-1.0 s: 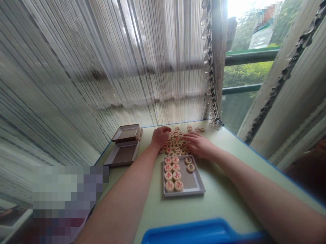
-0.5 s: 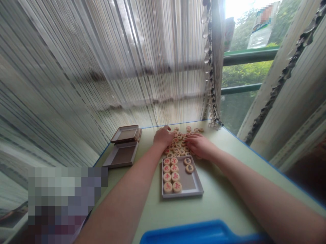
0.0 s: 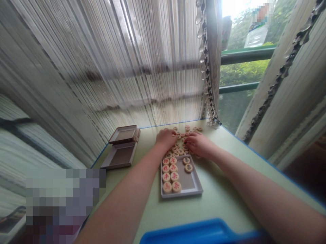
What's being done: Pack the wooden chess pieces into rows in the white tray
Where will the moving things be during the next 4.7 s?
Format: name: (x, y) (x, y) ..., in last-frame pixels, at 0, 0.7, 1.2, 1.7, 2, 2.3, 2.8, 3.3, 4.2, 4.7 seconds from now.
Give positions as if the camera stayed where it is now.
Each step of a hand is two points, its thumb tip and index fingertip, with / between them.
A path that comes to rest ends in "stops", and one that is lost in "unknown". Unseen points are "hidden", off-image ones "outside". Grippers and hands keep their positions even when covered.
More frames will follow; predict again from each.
left hand: (177, 136)/(176, 135) (177, 138)/(176, 138) (176, 137)/(176, 139) (182, 136)/(182, 137) (184, 136)/(184, 137) (171, 124)/(174, 123) (165, 132)/(167, 130) (162, 128)/(163, 125) (164, 129)/(166, 126) (164, 129)/(166, 126)
right hand: (187, 144)/(184, 141) (185, 147)/(184, 145) (196, 143)/(196, 140) (199, 144)/(203, 141) (195, 145)/(192, 143) (196, 136)/(197, 133) (192, 139)/(196, 130) (197, 131)/(198, 129) (198, 134)/(197, 133) (200, 135)/(196, 134)

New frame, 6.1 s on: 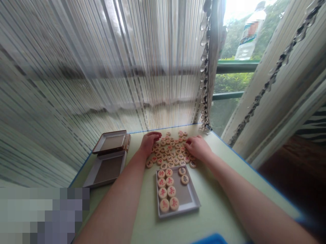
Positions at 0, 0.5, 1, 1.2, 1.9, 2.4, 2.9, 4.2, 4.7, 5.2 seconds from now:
round wooden chess piece: (188, 142) (187, 141) (187, 153) (186, 157) (184, 167) stops
left hand: (159, 136)/(161, 134) (156, 135)/(158, 133) (142, 133)/(146, 131) (141, 133)/(145, 132) (135, 143)/(140, 143) (142, 145)/(145, 147) (143, 146)/(146, 151) (149, 147)/(151, 152) stops
right hand: (186, 143)/(186, 144) (186, 142)/(186, 141) (192, 159)/(185, 152) (186, 164)/(183, 161) (184, 166)/(184, 165) (188, 174)/(181, 171) (187, 175)/(181, 174) (185, 173)/(181, 172) (189, 166)/(184, 164) (191, 160)/(187, 161)

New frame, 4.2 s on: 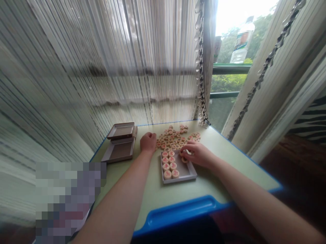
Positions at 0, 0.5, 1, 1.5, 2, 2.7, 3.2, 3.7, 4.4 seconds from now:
left hand: (153, 134)/(155, 139) (153, 134)/(154, 139) (155, 134)/(156, 138) (161, 136)/(165, 132) (175, 142)/(176, 144) (174, 139)/(172, 147) (156, 129)/(158, 135) (155, 130)/(157, 136) (158, 131)/(159, 136)
right hand: (183, 153)/(180, 153) (187, 148)/(182, 147) (189, 145)/(186, 147) (188, 143)/(185, 141) (185, 145)/(181, 143) (185, 145)/(180, 142) (185, 145)/(182, 145) (187, 145)/(183, 145) (188, 148)/(183, 146)

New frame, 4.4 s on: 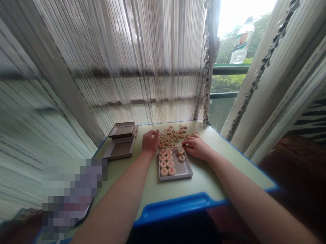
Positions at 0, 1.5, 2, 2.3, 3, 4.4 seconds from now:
left hand: (157, 130)/(158, 136) (153, 138)/(156, 136) (153, 140)/(157, 137) (154, 139)/(158, 137) (161, 138)/(166, 136) (159, 138)/(163, 138)
right hand: (186, 148)/(182, 146) (193, 137)/(191, 136) (198, 136)/(195, 134) (198, 138)/(194, 134) (182, 138)/(177, 138) (170, 138)/(169, 137)

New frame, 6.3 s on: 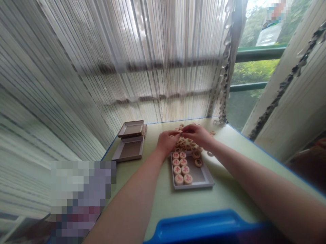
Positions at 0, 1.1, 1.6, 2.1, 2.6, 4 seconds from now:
round wooden chess piece: (181, 134) (180, 132) (201, 158) (199, 161) (198, 159) (198, 155)
left hand: (180, 135)/(181, 133) (177, 133)/(179, 132) (171, 136)/(175, 135) (172, 138)/(176, 137) (172, 138)/(176, 136) (175, 138)/(177, 138)
right hand: (182, 134)/(182, 132) (183, 136)/(180, 132) (202, 161)/(200, 156) (204, 164)/(198, 159) (201, 164)/(199, 161) (197, 162)/(192, 149)

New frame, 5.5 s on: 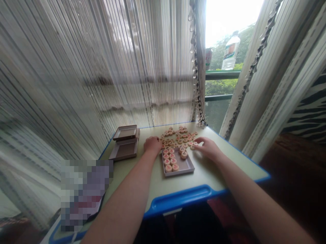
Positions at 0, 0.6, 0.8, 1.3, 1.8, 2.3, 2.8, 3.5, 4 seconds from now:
left hand: (160, 141)/(159, 140) (153, 137)/(154, 139) (157, 138)/(158, 139) (158, 138)/(159, 140) (159, 140)/(159, 140) (157, 138)/(158, 140) (161, 138)/(163, 137) (163, 140)/(167, 140) (161, 140)/(165, 137)
right hand: (194, 146)/(195, 143) (188, 145)/(186, 143) (187, 138)/(185, 137) (182, 140)/(181, 141) (192, 138)/(189, 138) (184, 136)/(182, 135) (183, 138)/(180, 137) (183, 139)/(179, 140) (193, 136)/(191, 136)

